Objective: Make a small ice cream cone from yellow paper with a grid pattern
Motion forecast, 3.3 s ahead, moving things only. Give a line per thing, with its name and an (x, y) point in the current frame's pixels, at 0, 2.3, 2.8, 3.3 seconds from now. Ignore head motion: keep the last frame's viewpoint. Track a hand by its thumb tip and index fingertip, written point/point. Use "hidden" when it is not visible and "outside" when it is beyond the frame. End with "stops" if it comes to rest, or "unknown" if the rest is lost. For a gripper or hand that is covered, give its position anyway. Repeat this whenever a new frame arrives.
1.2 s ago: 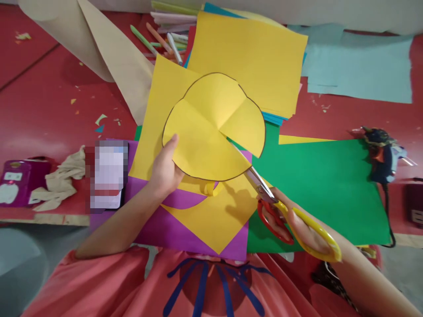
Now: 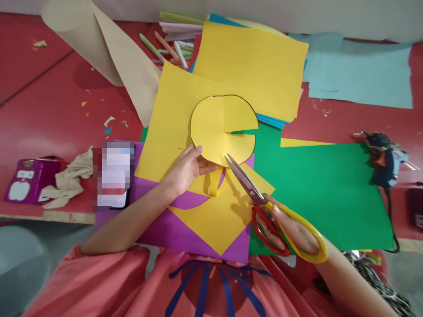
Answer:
yellow paper circle with black outline: (222, 130) (200, 128) stops
left hand: (205, 145)/(210, 136) (201, 155)/(213, 155) stops

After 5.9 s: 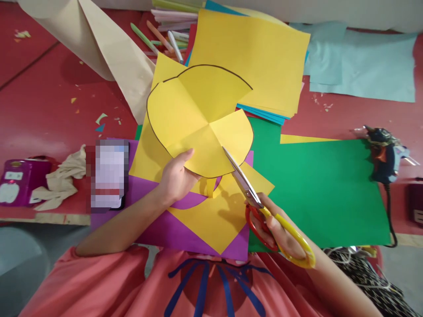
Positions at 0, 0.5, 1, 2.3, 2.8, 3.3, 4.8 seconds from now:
yellow paper circle with black outline: (200, 122) (201, 123) (202, 124) (210, 140) (208, 134) (208, 135) (212, 136)
left hand: (193, 147)/(201, 136) (194, 147)/(202, 137) (196, 149)/(206, 140) (190, 148)/(199, 140) (192, 147)/(204, 144) (191, 148)/(203, 144) (194, 147)/(206, 145)
right hand: (267, 218)/(250, 213) (276, 218)/(249, 214) (265, 213)/(246, 209) unknown

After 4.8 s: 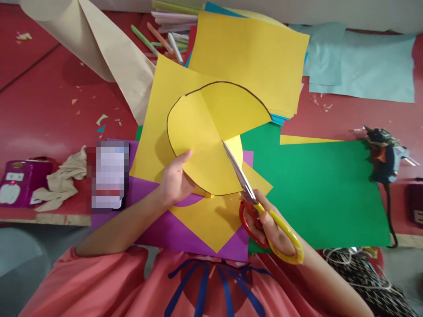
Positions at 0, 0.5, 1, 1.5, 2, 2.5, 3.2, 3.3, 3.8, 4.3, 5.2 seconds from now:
yellow paper circle with black outline: (211, 137) (213, 136) (202, 132) (204, 136) (195, 123) (185, 115) (175, 107) (175, 106) (173, 109) (173, 109) (182, 136)
yellow quarter-circle paper piece: hidden hidden (226, 144) (229, 142) (237, 138) (205, 135) (254, 146) (257, 148) (225, 163) (216, 158) (205, 169)
scissors with red and yellow handles: (259, 209) (257, 210) (288, 186) (314, 167) (329, 173) stops
large yellow paper sheet: (160, 119) (160, 119) (160, 119) (160, 119) (160, 119) (160, 119) (160, 119) (160, 119) (160, 119) (222, 130) (268, 106)
yellow paper offcut with curled strip: (218, 216) (218, 216) (218, 216) (218, 216) (218, 216) (218, 216) (247, 216) (248, 216) (249, 221) (249, 221) (254, 188)
left hand: (194, 148)/(206, 146) (190, 146)/(204, 144) (185, 142)/(193, 133) (187, 142)/(192, 132) (181, 135)/(193, 123) unknown

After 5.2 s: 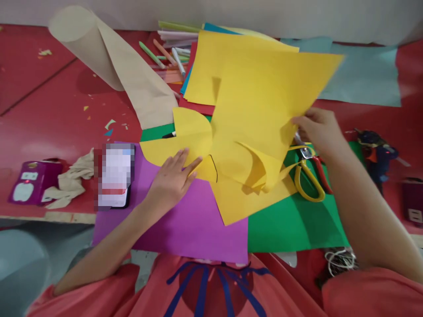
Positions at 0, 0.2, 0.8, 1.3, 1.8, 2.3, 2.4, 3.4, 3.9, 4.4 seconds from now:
yellow paper circle with black outline: (184, 138) (199, 161) (180, 130) (177, 134) (177, 134) (183, 127) (181, 132) (193, 156) stops
yellow quarter-circle paper piece: (205, 169) (211, 188) (196, 148) (209, 146) (227, 164) stops
large yellow paper sheet: (261, 110) (298, 99) (302, 87) (283, 86) stops
yellow paper offcut with curled strip: (251, 187) (268, 174) (261, 152) (270, 147) stops
roll of beige paper: (112, 62) (112, 62) (112, 62) (112, 62) (112, 62) (112, 62) (112, 62) (119, 57) (111, 54) (108, 48)
left hand: (195, 172)/(198, 158) (199, 191)/(210, 178) (187, 153)/(184, 137) (208, 154)/(217, 158) (216, 185)/(220, 165) (191, 146)/(195, 135) (182, 133)/(186, 121) (178, 118)/(180, 101) (152, 108)/(148, 100) (133, 82)/(140, 89)
right hand: (291, 120)/(293, 124) (323, 112)/(323, 112) (257, 158)/(256, 138) (253, 154)/(251, 152) (240, 163)/(251, 170) (236, 169)/(229, 159) (235, 171)/(226, 160) stops

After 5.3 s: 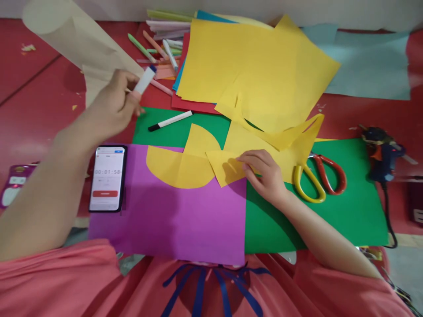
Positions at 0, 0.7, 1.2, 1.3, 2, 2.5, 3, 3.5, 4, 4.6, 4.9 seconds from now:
yellow quarter-circle paper piece: (225, 166) (225, 166) (225, 166) (225, 166) (233, 173) (232, 172) stops
white marker with blue end: hidden (250, 205) (250, 205) (263, 181) (255, 160) (241, 157) (239, 158) (240, 158) (242, 160) (247, 167) (251, 174)
small clear marker cap: hidden (229, 205) (197, 181) (191, 177) (156, 150) stops
right hand: (243, 168)/(232, 161) (230, 210)/(211, 191) (241, 210)/(216, 200) (256, 178)/(231, 178) (236, 155)/(231, 155) (223, 153)/(229, 160) (222, 154)/(230, 162) (223, 155)/(231, 163) (224, 155)/(234, 165) (231, 167)/(240, 173) (235, 173)/(245, 180)

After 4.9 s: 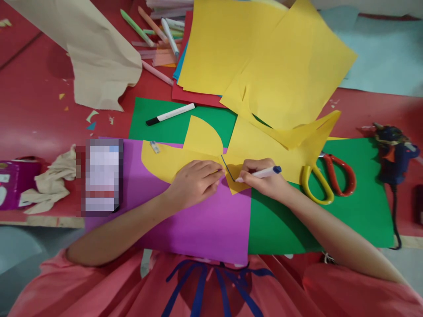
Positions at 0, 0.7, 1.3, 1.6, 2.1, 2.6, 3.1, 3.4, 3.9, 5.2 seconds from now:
white marker with blue end: (259, 174) (263, 182) (260, 154) (255, 151) (255, 153) (263, 165) (270, 178) (270, 177) (263, 152) (270, 167)
right hand: (241, 173)/(252, 181) (246, 182)/(258, 189) (240, 153)/(244, 159) (236, 149)/(241, 156) (236, 151)/(244, 159) (243, 166)/(256, 173) (250, 180)/(263, 185) (252, 181)/(262, 186) (243, 148)/(247, 156) (249, 165)/(256, 173)

